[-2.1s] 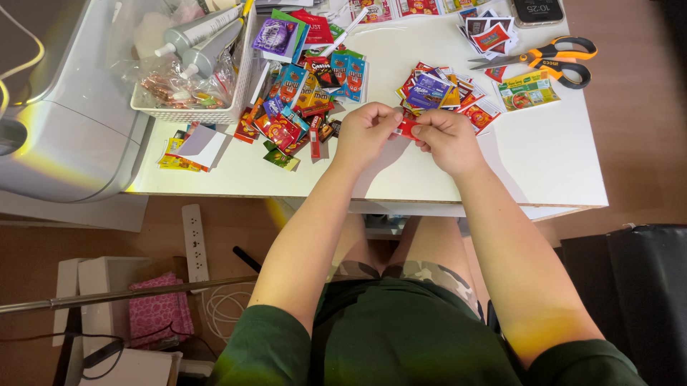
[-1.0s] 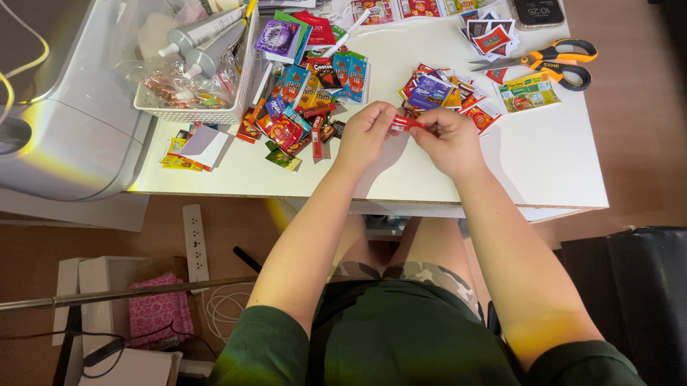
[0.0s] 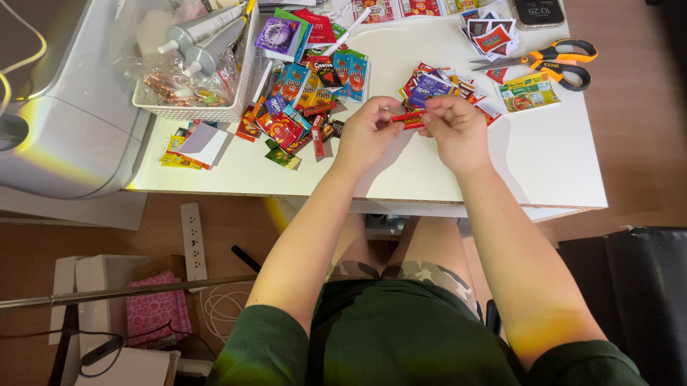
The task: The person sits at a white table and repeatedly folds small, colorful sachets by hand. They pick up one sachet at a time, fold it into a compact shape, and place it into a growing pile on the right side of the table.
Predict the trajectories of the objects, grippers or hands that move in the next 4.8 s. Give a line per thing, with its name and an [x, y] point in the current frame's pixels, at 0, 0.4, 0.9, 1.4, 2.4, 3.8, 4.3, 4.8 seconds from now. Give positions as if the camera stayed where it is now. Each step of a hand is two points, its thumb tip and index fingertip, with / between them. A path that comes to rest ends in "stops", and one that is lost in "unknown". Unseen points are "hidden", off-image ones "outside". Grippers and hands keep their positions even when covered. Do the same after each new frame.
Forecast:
small red sachet: [409, 120] [411, 130] [416, 122] [369, 98] [342, 120] stops
purple Milka sachet: [429, 88] [429, 88] [429, 88] [429, 88] [421, 94] [418, 124] [403, 122] [402, 126]
left hand: [401, 125]/[397, 105] [406, 127]/[407, 121] [405, 120]/[405, 119] [350, 102]/[354, 94] [335, 117]/[330, 116] [395, 125]/[390, 103] [388, 127]/[386, 100] [392, 134]/[392, 101]
right hand: [426, 116]/[428, 105] [413, 127]/[414, 117] [428, 114]/[426, 108] [435, 112]/[432, 106] [421, 111]/[431, 96] [430, 121]/[432, 122] [438, 124]/[424, 114] [397, 142]/[408, 113]

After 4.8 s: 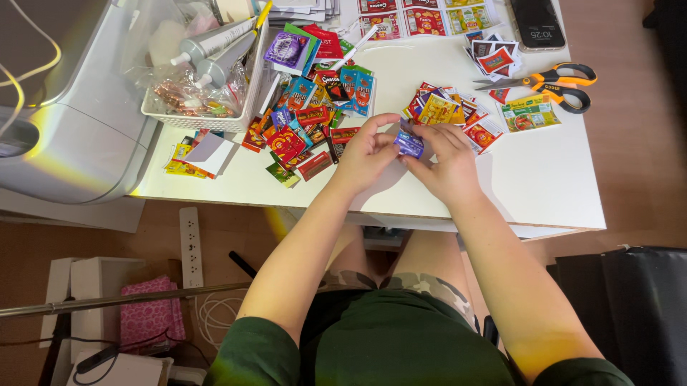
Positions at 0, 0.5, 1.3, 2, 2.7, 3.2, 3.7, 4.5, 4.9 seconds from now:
left hand: [398, 148]/[399, 116] [398, 136]/[401, 121] [394, 143]/[386, 136] [404, 148]/[404, 133] [406, 148]/[398, 124] [397, 143]/[399, 120] [396, 143]/[398, 125] [414, 159]/[416, 118] [406, 152]/[407, 138]
right hand: [403, 156]/[414, 129] [416, 151]/[412, 150] [403, 163]/[416, 126] [413, 153]/[417, 134] [419, 146]/[419, 136] [419, 151]/[417, 133] [417, 155]/[418, 131] [411, 159]/[411, 139] [412, 152]/[417, 141]

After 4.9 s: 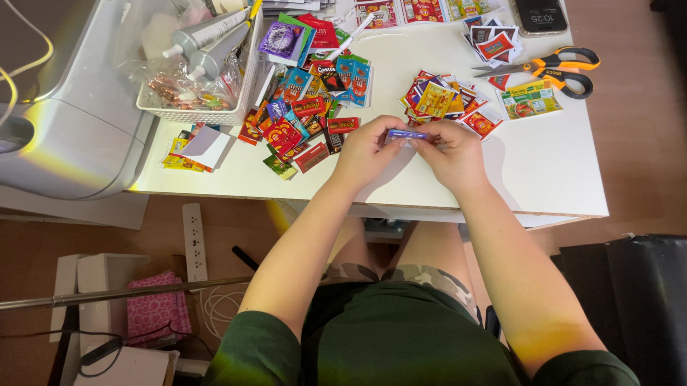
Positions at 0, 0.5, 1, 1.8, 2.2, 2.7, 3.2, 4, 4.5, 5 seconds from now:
purple Milka sachet: [406, 136] [408, 137] [408, 141] [408, 156] [408, 161] [404, 153] [406, 162] [415, 161] [412, 158] [416, 152]
left hand: [403, 142]/[404, 128] [402, 135]/[405, 128] [404, 137]/[406, 133] [401, 134]/[403, 141] [404, 141]/[405, 144] [394, 133]/[396, 139] [408, 152]/[405, 151] [407, 151]/[403, 151] [407, 151]/[402, 151] [402, 144]/[400, 145]
right hand: [409, 143]/[414, 130] [408, 143]/[412, 130] [412, 144]/[412, 136] [418, 147]/[414, 149] [415, 149]/[412, 148] [423, 150]/[418, 150] [418, 153]/[413, 152] [429, 148]/[426, 151] [417, 153]/[416, 150] [428, 141]/[426, 141]

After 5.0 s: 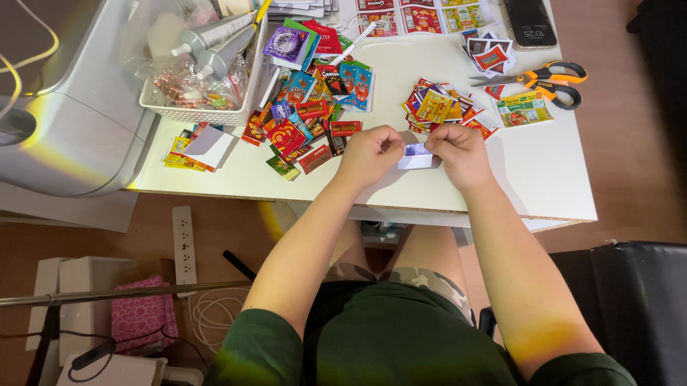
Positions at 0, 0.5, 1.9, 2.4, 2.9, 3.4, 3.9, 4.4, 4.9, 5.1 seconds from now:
purple Milka sachet: [415, 155] [412, 156] [398, 133] [404, 133] [408, 134] [409, 138] [406, 132] [412, 140] [413, 154] [415, 155]
left hand: [403, 147]/[401, 148] [404, 147]/[407, 147] [391, 131]/[396, 119] [398, 139]/[405, 122] [408, 147]/[411, 123] [405, 146]/[410, 128] [402, 141]/[405, 121] [413, 153]/[405, 149] [408, 142]/[410, 143] [406, 143]/[411, 143]
right hand: [427, 145]/[426, 145] [421, 143]/[421, 145] [409, 150]/[411, 137] [414, 142]/[417, 139] [416, 144]/[421, 139] [415, 146]/[425, 140] [412, 148]/[425, 116] [417, 144]/[422, 127] [412, 149]/[413, 134] [415, 148]/[414, 138]

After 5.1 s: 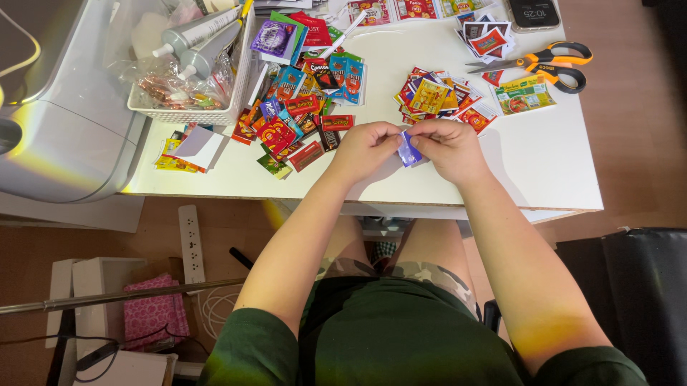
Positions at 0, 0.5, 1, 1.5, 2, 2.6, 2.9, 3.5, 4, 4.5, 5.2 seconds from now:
right hand: [410, 143]/[408, 132] [408, 145]/[405, 133] [405, 150]/[399, 131] [405, 152]/[400, 129] [405, 154]/[397, 131] [402, 155]/[398, 131] [411, 148]/[405, 133] [408, 152]/[404, 135] [412, 145]/[408, 145] [410, 148]/[409, 152] [407, 148]/[403, 149]

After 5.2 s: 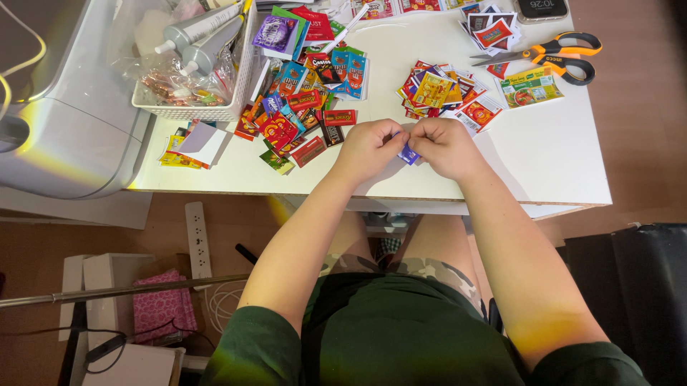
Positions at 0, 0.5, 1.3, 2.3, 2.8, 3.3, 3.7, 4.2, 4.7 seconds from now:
purple Milka sachet: [408, 153] [402, 145] [407, 150] [406, 128] [409, 133] [397, 136] [376, 109] [349, 124] hidden
left hand: [403, 137]/[402, 141] [396, 130]/[397, 135] [399, 138]/[401, 138] [392, 129]/[400, 131] [396, 137]/[402, 129] [406, 139]/[402, 135] [364, 110]/[365, 92] [343, 112]/[343, 104] [389, 121]/[389, 120]
right hand: [412, 143]/[408, 144] [416, 146]/[412, 146] [417, 145]/[416, 148] [424, 126]/[425, 110] [415, 134]/[414, 115] [409, 151]/[407, 124] [420, 124]/[421, 118] [469, 102]/[478, 90] [431, 117]/[438, 99]

